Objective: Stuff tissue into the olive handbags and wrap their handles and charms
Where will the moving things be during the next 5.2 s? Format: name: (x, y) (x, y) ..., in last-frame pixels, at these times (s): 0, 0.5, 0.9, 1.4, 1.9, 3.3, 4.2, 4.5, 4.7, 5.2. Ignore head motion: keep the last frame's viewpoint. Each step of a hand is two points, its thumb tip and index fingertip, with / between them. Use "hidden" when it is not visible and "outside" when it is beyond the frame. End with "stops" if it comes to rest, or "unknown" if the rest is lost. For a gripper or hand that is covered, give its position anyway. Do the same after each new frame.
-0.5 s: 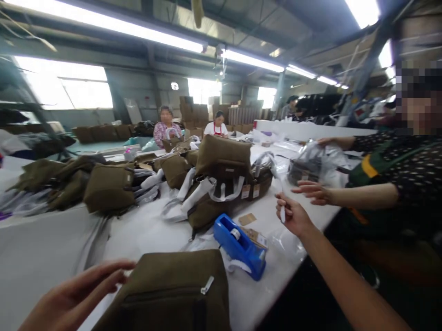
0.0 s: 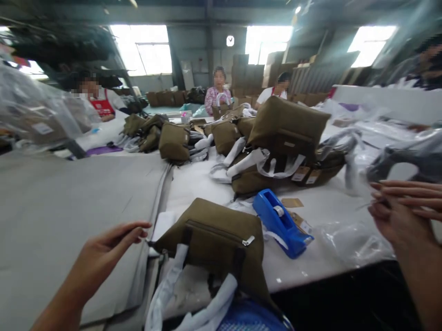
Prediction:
olive handbag with wrapped handles and charm: (214, 248) (214, 248) (211, 245) (206, 270) (212, 261) (207, 225) (212, 227) (196, 223) (198, 226) (203, 225)
left hand: (144, 229)/(146, 226) (153, 257)/(158, 232) (167, 245)/(163, 243) (154, 237)/(157, 234) (175, 224)/(186, 226) (214, 216)/(216, 202) (181, 223)/(175, 214) (165, 231)/(143, 212) (171, 232)/(161, 218) (211, 214)/(226, 204)

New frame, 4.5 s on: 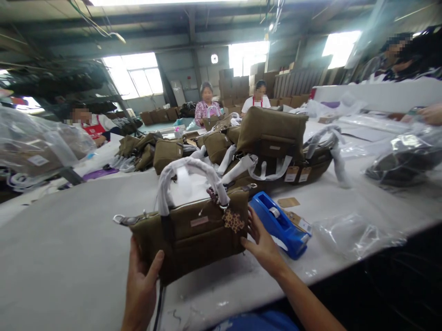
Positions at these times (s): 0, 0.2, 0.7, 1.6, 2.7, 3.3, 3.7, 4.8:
olive handbag with wrapped handles and charm: (191, 235) (195, 238) (197, 236) (196, 235) hidden hidden (193, 244) (194, 252)
white tissue sheet: hidden hidden hidden hidden hidden hidden (238, 135) (225, 259)
left hand: (162, 247)/(140, 231) (169, 248)/(159, 235) (206, 224)/(220, 213) (219, 242)/(217, 232) unknown
right hand: (241, 238)/(248, 207) (236, 238)/(239, 212) (233, 246)/(235, 233) (227, 247)/(225, 249) unknown

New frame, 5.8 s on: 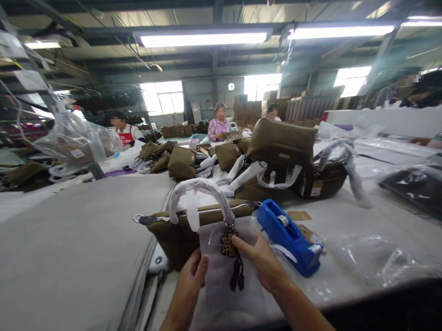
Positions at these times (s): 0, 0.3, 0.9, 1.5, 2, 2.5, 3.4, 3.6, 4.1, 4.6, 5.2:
white tissue sheet: (230, 267) (231, 260) (234, 270) (224, 259) (220, 254) (223, 239) (220, 270) (220, 269) (222, 261) stops
left hand: (205, 252)/(211, 246) (231, 244)/(229, 237) (229, 244)/(228, 242) (224, 242)/(226, 233) (217, 237)/(209, 233) (220, 237)/(220, 229) (219, 244)/(224, 245) (227, 243)/(230, 243) (228, 240)/(225, 239) stops
right hand: (232, 237)/(229, 226) (231, 237)/(230, 228) (242, 240)/(236, 238) (233, 236)/(230, 240) (225, 239)/(230, 244) (223, 241)/(230, 250) (227, 234)/(228, 241) (226, 234)/(229, 240) (245, 234)/(243, 231) (301, 231)/(298, 237) (328, 259)/(325, 265)

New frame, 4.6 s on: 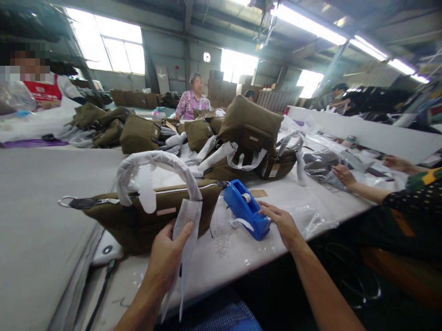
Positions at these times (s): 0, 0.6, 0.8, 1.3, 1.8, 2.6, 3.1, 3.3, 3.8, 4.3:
white tissue sheet: (185, 239) (186, 240) (184, 241) (186, 240) (182, 242) (183, 248) (189, 237) (191, 235) (188, 241) (184, 244)
piece of clear tape: hidden (274, 228) (275, 234) (239, 236) (191, 207) hidden hidden hidden hidden hidden
left hand: (194, 220)/(191, 218) (194, 220)/(190, 217) (194, 219)/(190, 218) (194, 220)/(191, 218) (192, 220)/(191, 216) (194, 218)/(194, 222) (197, 218)/(195, 218) (200, 218)/(196, 218) (196, 218)/(195, 216) (188, 265)/(182, 255)
right hand: (260, 207)/(257, 212) (277, 227)/(274, 232) (277, 230)/(275, 234) (242, 236)/(236, 240) (189, 208)/(195, 216) (203, 212)/(195, 205) (191, 253)/(192, 246) (192, 252)/(195, 252) (186, 257)/(189, 261) (185, 251)/(185, 253)

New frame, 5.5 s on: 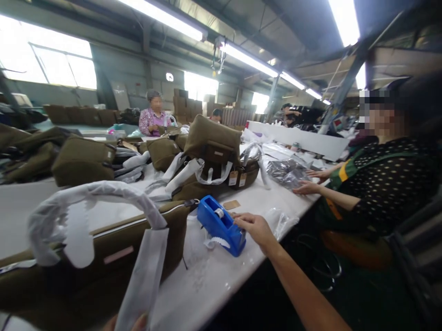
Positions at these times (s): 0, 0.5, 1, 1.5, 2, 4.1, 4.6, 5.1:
white tissue sheet: hidden hidden hidden (143, 298) (141, 299) hidden (166, 265) (166, 265)
piece of clear tape: hidden (246, 229) (229, 265) (142, 312) (149, 309) hidden hidden hidden
brown cardboard hang tag: (231, 204) (231, 204) (231, 204) (231, 204) (231, 204) (230, 201) (241, 201) (219, 244)
right hand: (234, 218)/(232, 222) (250, 229)/(247, 236) (230, 260)/(229, 269) (136, 310)/(144, 330) (146, 302)/(163, 327) (227, 199)/(228, 201) (243, 191)/(241, 191) (191, 313)/(178, 313)

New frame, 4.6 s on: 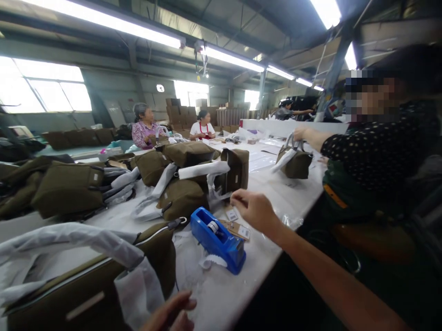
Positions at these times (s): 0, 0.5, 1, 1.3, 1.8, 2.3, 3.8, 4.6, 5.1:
olive handbag with wrapped handles and charm: (90, 294) (90, 294) (90, 294) outside outside stops
brown cardboard hang tag: (231, 213) (202, 278) outside outside outside outside outside outside outside
right hand: (234, 200)/(232, 201) outside outside (61, 313)/(65, 301) outside outside outside outside outside

